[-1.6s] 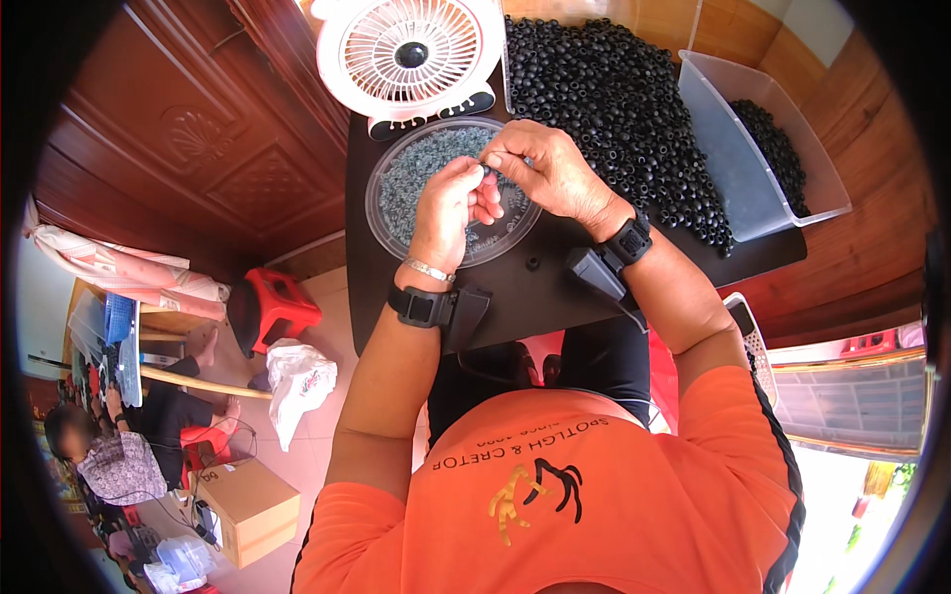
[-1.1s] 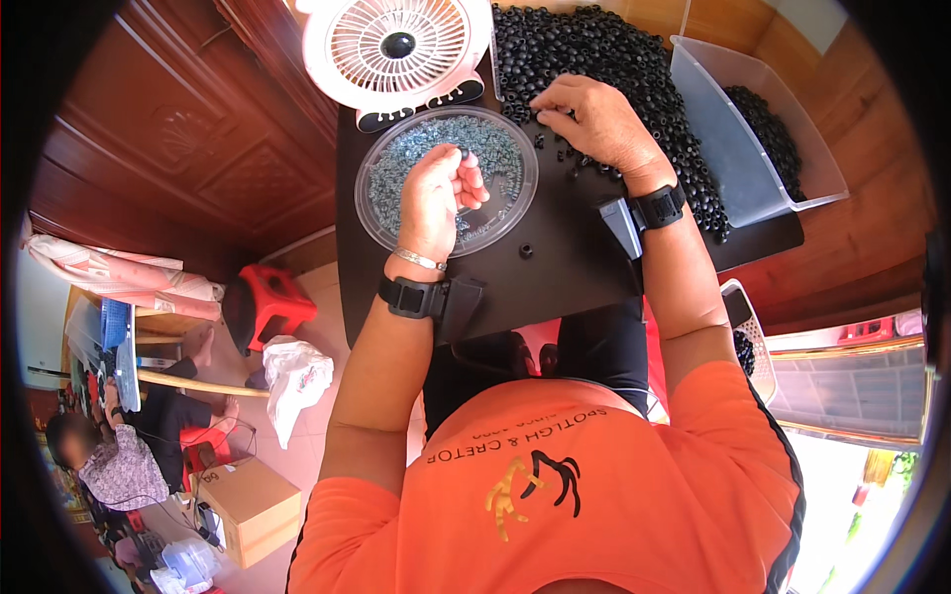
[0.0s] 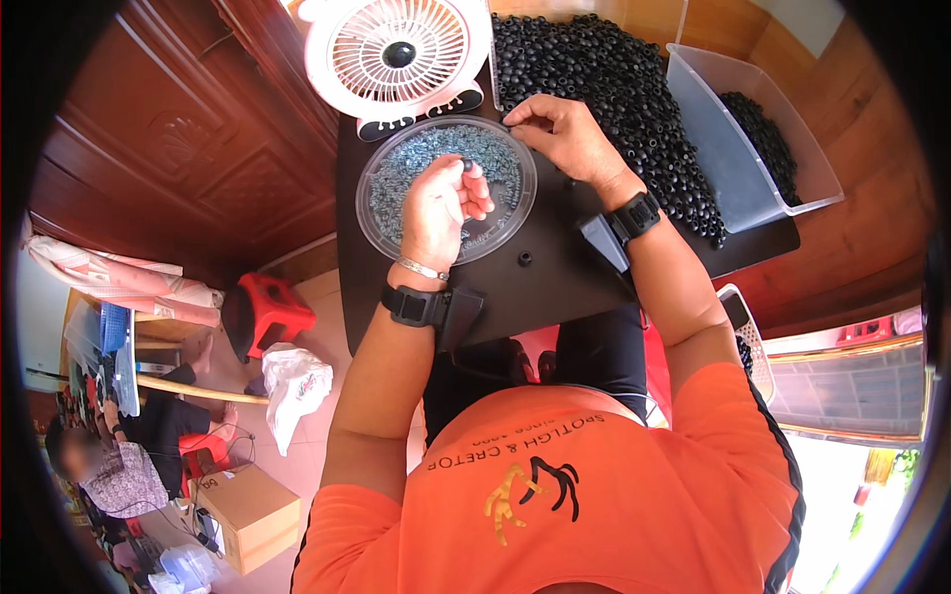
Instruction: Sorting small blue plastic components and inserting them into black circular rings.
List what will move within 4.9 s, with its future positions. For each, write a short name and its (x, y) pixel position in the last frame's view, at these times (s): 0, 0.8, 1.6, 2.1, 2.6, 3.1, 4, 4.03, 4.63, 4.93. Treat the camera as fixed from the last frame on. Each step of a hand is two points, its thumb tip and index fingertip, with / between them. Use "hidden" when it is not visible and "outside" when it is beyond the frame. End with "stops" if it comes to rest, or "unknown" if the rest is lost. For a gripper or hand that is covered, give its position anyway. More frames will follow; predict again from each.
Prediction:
small black plastic cap: (507, 126) (481, 150) (477, 159) (481, 157) (475, 158) (474, 159) (472, 158) (472, 158) (475, 159) hidden
right hand: (516, 137)/(512, 129) (488, 158)/(476, 147) (485, 161)/(475, 157) (488, 151)/(484, 149) (480, 160)/(477, 156) (479, 175)/(474, 146) (479, 173)/(478, 149) (479, 174)/(479, 148) (481, 169)/(488, 148) (709, 63)/(738, 51)

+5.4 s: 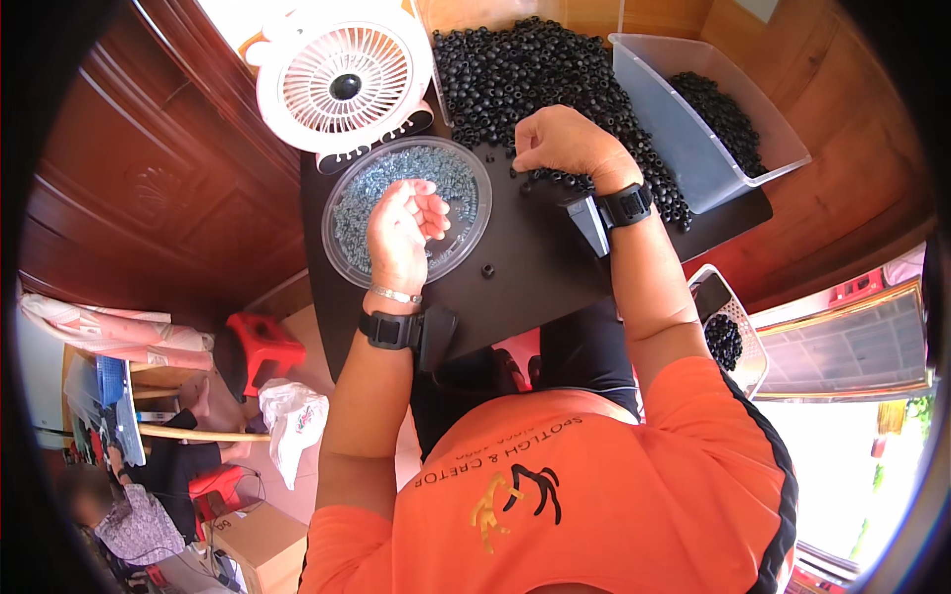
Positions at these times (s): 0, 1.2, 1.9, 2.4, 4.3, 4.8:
black plastic ring: (514, 169) (428, 185) (394, 180) (394, 183) (427, 185) (426, 186)
left hand: (401, 184)/(427, 190) (420, 185)/(436, 182) (383, 182)/(400, 182) (386, 183)/(400, 185) (415, 183)/(434, 191) (413, 183)/(433, 190)
right hand: (522, 165)/(530, 156) (438, 194)/(426, 171) (454, 205)/(448, 197) (447, 206)/(445, 201) (431, 158)/(428, 169) (427, 172)/(426, 179)

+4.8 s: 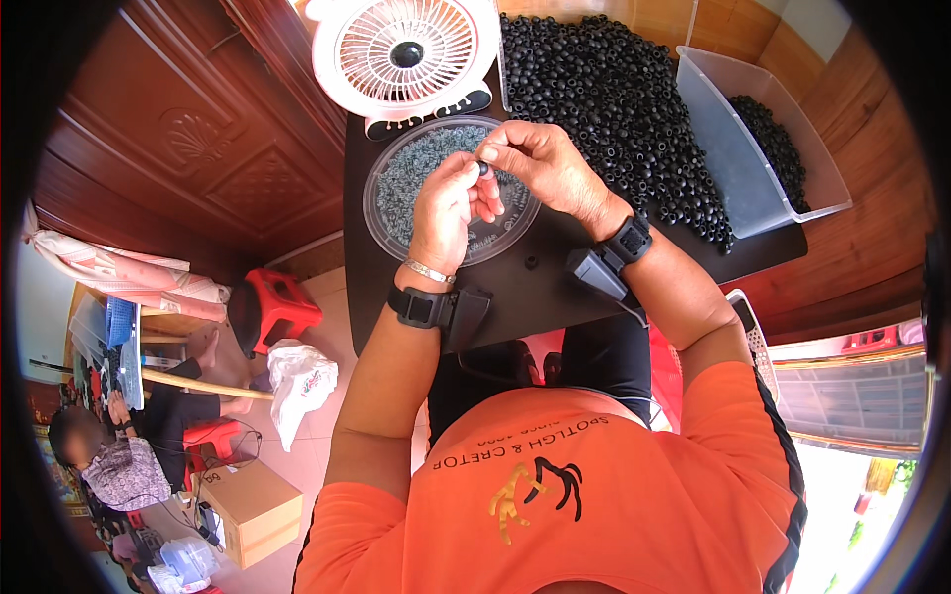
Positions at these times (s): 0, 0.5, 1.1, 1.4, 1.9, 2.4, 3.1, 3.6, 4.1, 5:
small black plastic cap: hidden hidden (546, 148) (539, 151) (500, 141) (488, 156) (491, 161) (491, 169) (482, 159) (484, 162)
left hand: (469, 164)/(488, 174) (461, 163)/(480, 172) (454, 165)/(469, 171) (454, 164)/(470, 171) (475, 169)/(491, 177) (471, 169)/(492, 172) (476, 168)/(494, 177) (480, 172)/(498, 177) (472, 166)/(486, 173) (464, 165)/(487, 166)
right hand: (486, 154)/(482, 161) (490, 177)/(480, 162) (554, 137)/(552, 129) (545, 147)/(541, 145) (502, 144)/(499, 141) (497, 158)/(483, 152) (501, 160)/(482, 154) (499, 167)/(488, 161) (489, 176)/(483, 158) (491, 158)/(487, 155)

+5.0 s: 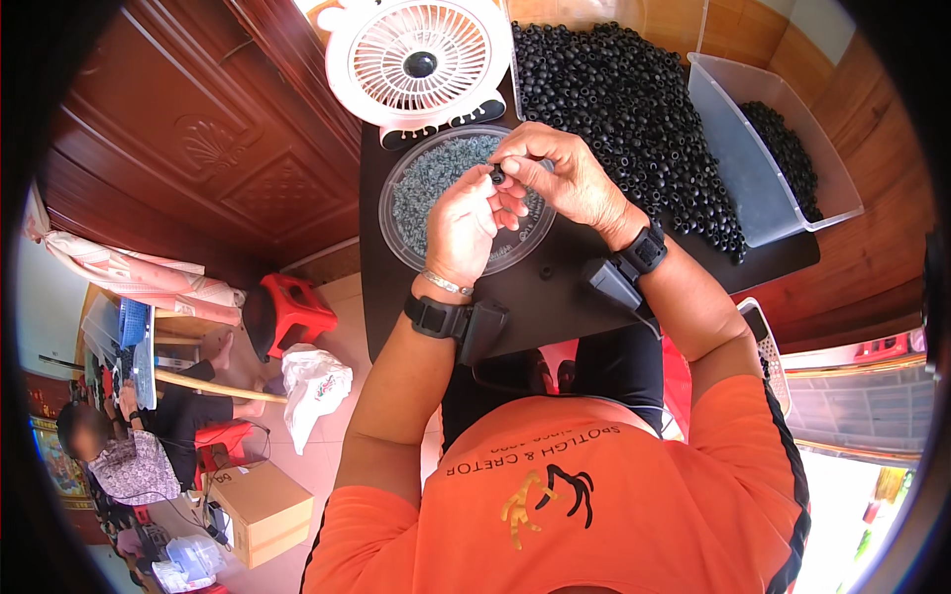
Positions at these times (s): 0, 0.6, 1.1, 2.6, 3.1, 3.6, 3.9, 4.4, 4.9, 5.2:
black plastic ring: hidden hidden hidden (587, 172) (469, 169) (483, 170) (485, 171) (481, 169) (474, 169) (460, 168)
left hand: (478, 175)/(501, 176) (484, 178)/(509, 178) (484, 177)/(505, 177) (464, 160)/(485, 167) (462, 162)/(493, 171) (468, 166)/(489, 171) (470, 167)/(489, 170) (468, 166)/(483, 168) (459, 164)/(478, 169) (448, 164)/(467, 168)
right hand: (505, 168)/(501, 165) (501, 175)/(505, 165) (504, 192)/(505, 166) (595, 169)/(596, 165) (479, 172)/(489, 160) (484, 182)/(485, 164) (484, 181)/(486, 164) (483, 182)/(479, 163) (476, 183)/(479, 160) (473, 182)/(477, 160)

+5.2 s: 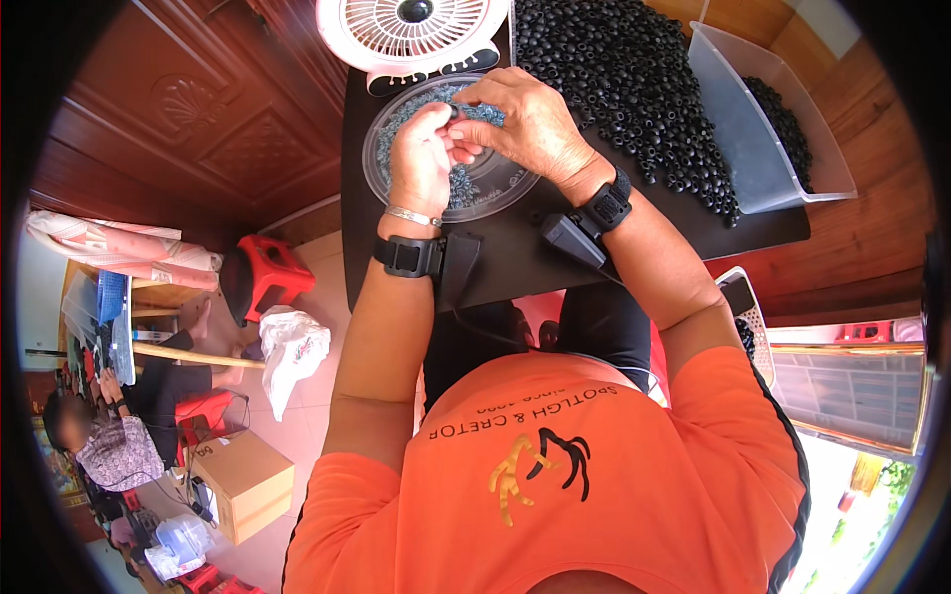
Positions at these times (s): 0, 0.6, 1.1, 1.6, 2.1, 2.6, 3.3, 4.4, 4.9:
black plastic ring: (452, 111) (392, 113) (399, 110) (409, 109) (473, 115) (477, 117) (460, 121) (477, 114) (491, 119)
small black plastic cap: hidden hidden hidden hidden hidden hidden hidden (552, 91) (490, 108)
left hand: (439, 107)/(459, 112) (379, 110)/(401, 118) (386, 107)/(406, 117) (397, 106)/(417, 114) (459, 116)/(479, 122) (468, 121)/(487, 121) (441, 115)/(468, 106) (457, 113)/(472, 122) (478, 119)/(499, 126)
right hand: (465, 125)/(470, 103) (484, 147)/(477, 141) (485, 164)/(480, 159) (485, 152)/(479, 149) (494, 95)/(483, 91) (487, 105)/(479, 97) (473, 132)/(460, 112) (554, 106)/(555, 102) (496, 105)/(483, 98)

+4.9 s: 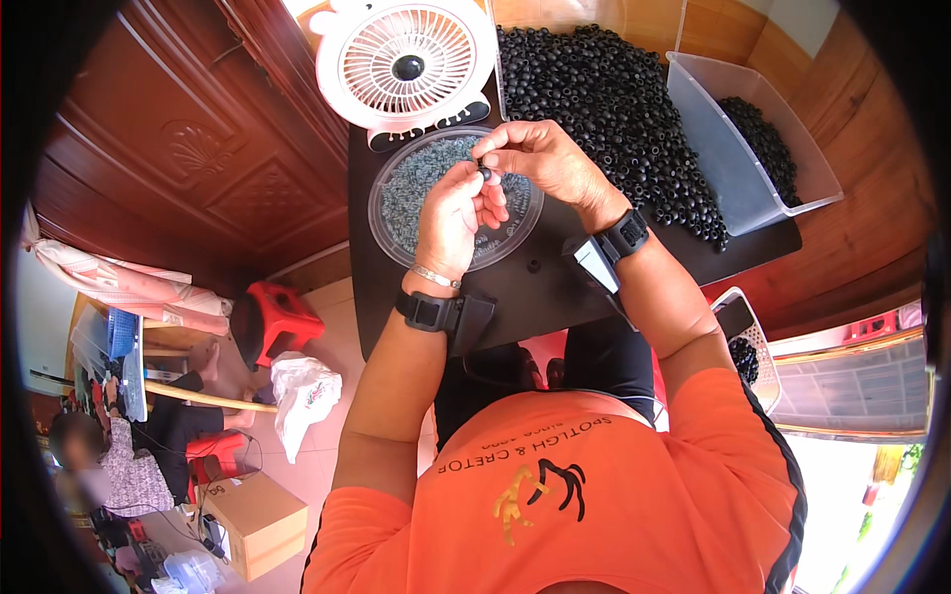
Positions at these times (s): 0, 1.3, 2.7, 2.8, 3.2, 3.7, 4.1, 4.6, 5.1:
black plastic ring: (533, 266) (533, 266) (533, 266) (533, 266) (533, 266) (532, 260) (467, 166) (464, 170) (441, 169)
left hand: (473, 175)/(493, 179) (470, 173)/(487, 179) (455, 175)/(480, 175) (455, 175)/(479, 177) (458, 167)/(480, 173) (456, 166)/(478, 171) (459, 165)/(481, 169) (459, 175)/(478, 177) (429, 166)/(444, 172)
right hand: (488, 160)/(476, 154) (483, 166)/(476, 159) (527, 114)/(536, 96) (634, 56)/(647, 46) (631, 125)/(631, 109) (531, 262)/(543, 241) (479, 173)/(480, 152) (475, 187)/(461, 169) (486, 174)/(484, 168)

